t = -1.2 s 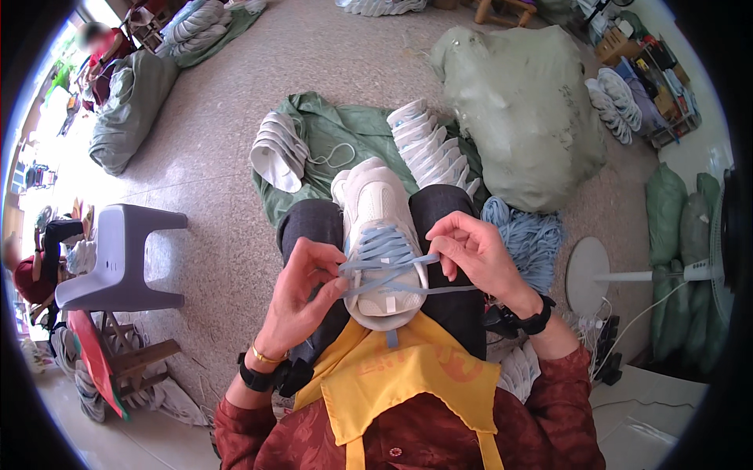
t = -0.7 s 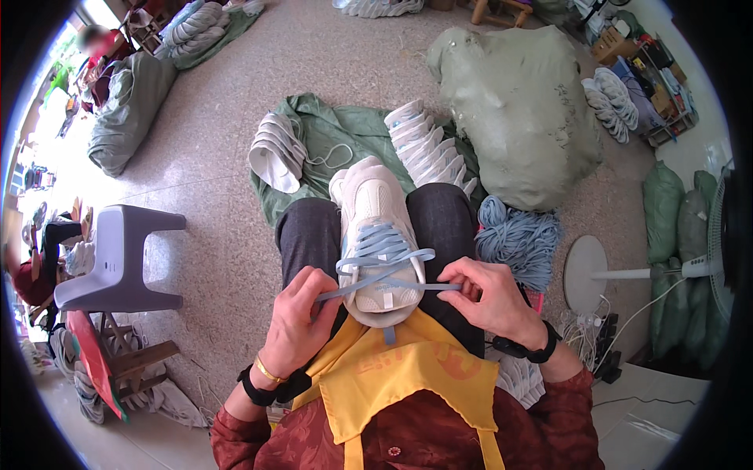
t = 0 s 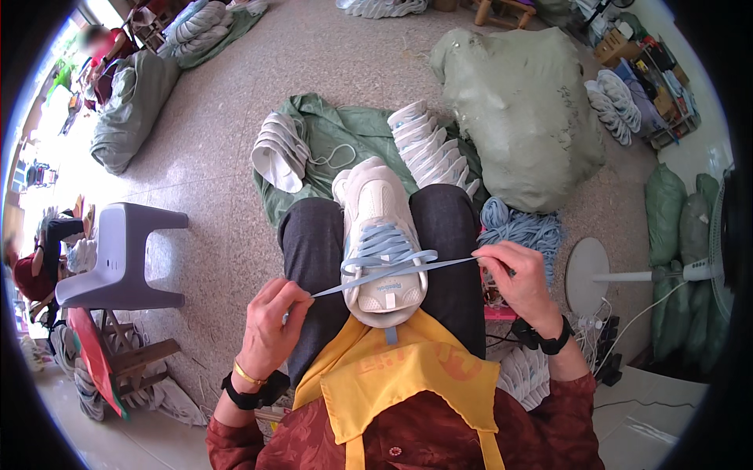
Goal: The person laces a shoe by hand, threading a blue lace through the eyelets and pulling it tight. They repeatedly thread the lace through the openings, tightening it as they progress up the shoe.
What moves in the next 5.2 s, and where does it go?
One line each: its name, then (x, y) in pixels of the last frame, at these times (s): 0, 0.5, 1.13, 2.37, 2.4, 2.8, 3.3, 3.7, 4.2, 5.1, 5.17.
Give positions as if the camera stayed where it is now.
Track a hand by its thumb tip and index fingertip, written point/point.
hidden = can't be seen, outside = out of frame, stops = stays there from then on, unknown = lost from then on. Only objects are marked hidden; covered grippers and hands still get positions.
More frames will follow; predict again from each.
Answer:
left hand: (305, 300)/(301, 300) (271, 315)/(266, 315) (297, 278)/(287, 282) (328, 291)/(322, 288) (327, 291)/(321, 287) (337, 285)/(328, 282) (345, 287)/(337, 284) (348, 286)/(344, 286) (348, 280)/(338, 281) (349, 291)/(343, 285) (348, 292)/(343, 285)
right hand: (481, 260)/(480, 253) (500, 264)/(495, 263) (474, 229)/(462, 245) (420, 266)/(426, 264) (418, 268)/(424, 266) (431, 268)/(430, 262) (439, 265)/(434, 259) (433, 262)/(439, 256) (435, 265)/(439, 261) (425, 275)/(432, 259) (427, 274)/(433, 260)

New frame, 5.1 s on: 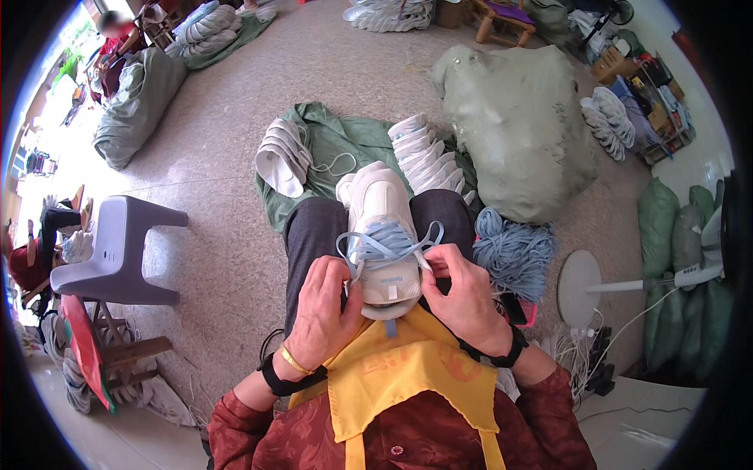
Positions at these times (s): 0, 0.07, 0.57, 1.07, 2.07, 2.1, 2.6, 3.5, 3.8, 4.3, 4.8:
right hand: (424, 273)/(430, 257) (425, 272)/(431, 258) (427, 271)/(422, 263) (380, 292)/(379, 285) (420, 317)/(426, 316) (420, 319)/(427, 317) (427, 259)/(430, 259) (434, 267)/(436, 260) (434, 264)/(440, 256) (431, 274)/(439, 257) (421, 285)/(427, 261)

